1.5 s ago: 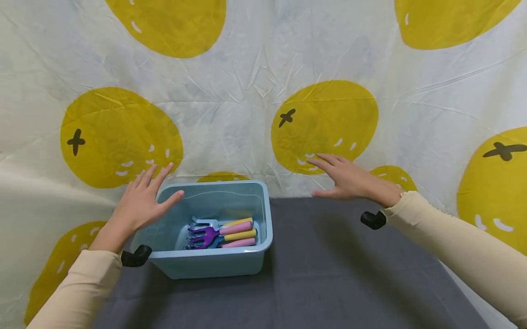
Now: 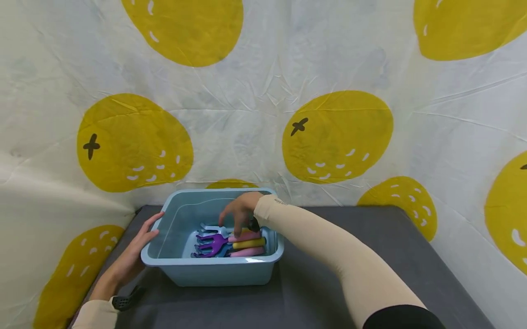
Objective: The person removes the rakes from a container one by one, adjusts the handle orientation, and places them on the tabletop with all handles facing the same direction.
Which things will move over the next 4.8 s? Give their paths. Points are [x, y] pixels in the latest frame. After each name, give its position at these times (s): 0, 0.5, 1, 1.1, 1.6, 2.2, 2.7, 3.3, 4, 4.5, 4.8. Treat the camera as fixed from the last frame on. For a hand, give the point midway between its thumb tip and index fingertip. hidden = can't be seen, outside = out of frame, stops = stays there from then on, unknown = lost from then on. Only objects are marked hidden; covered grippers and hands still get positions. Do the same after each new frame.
purple rake with pink handle: [227, 240] [227, 241] [227, 240] [226, 238] [222, 225] [247, 197] [294, 188] [343, 208] [372, 227] [375, 228] [375, 229]
right hand: [233, 235] [240, 242] [240, 242] [240, 241] [235, 229] [261, 203] [305, 196] [353, 217] [381, 235] stops

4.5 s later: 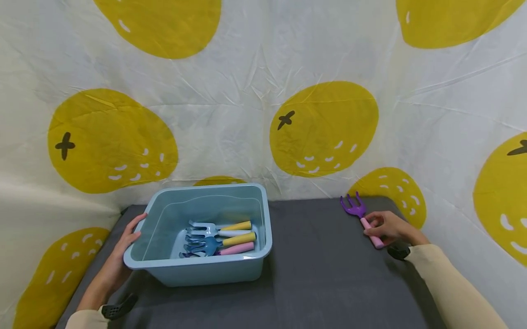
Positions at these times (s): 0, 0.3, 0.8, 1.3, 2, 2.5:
right hand: [371, 227] [371, 228] [371, 227] [372, 227] [363, 188] [336, 166]

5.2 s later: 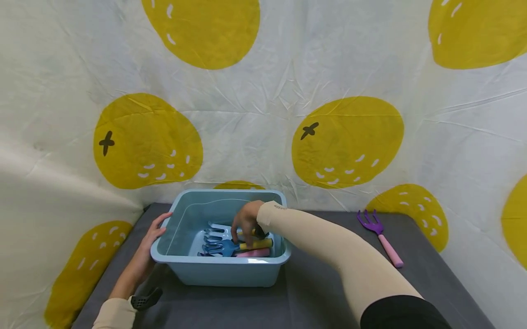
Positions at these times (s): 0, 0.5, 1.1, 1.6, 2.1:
blue rake with yellow handle: [239, 247] [238, 249] [234, 246] [232, 224] [252, 199]
right hand: [247, 247] [249, 250] [246, 247] [244, 228] [263, 205]

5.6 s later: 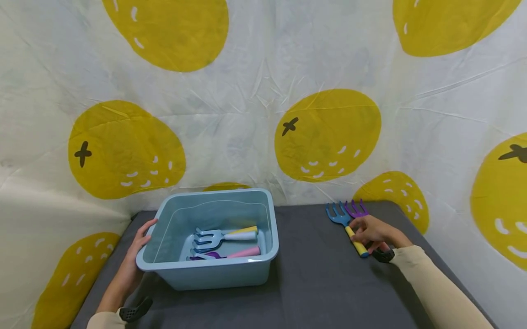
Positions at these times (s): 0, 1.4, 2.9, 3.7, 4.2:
right hand: [357, 234] [353, 220] [305, 171] [262, 180] [232, 206]

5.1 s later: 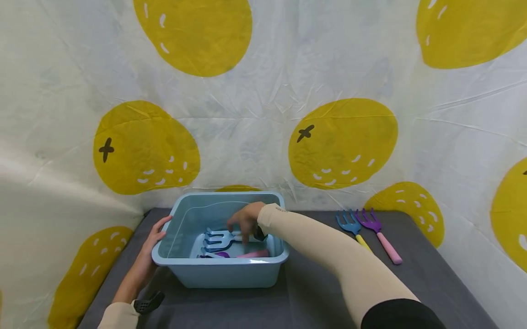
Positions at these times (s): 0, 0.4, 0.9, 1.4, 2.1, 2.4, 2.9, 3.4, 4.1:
pale blue rake: [235, 238] [235, 244] [234, 247] [234, 238] [236, 206] [247, 197] [281, 190] [310, 188] [331, 202]
left hand: [172, 223] [171, 231] [171, 235] [172, 228] unknown
right hand: [241, 240] [247, 246] [248, 248] [247, 240] [249, 210] [262, 201] [295, 197] [322, 196] [342, 210]

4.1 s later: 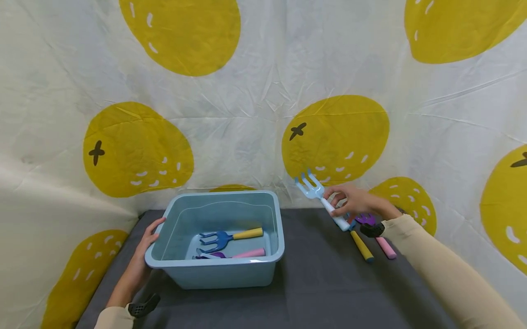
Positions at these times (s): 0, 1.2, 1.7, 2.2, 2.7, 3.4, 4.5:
pale blue rake: [323, 200] [331, 234] stops
right hand: [333, 208] [339, 242] [340, 242] [339, 241] [340, 244] [340, 215] [297, 182]

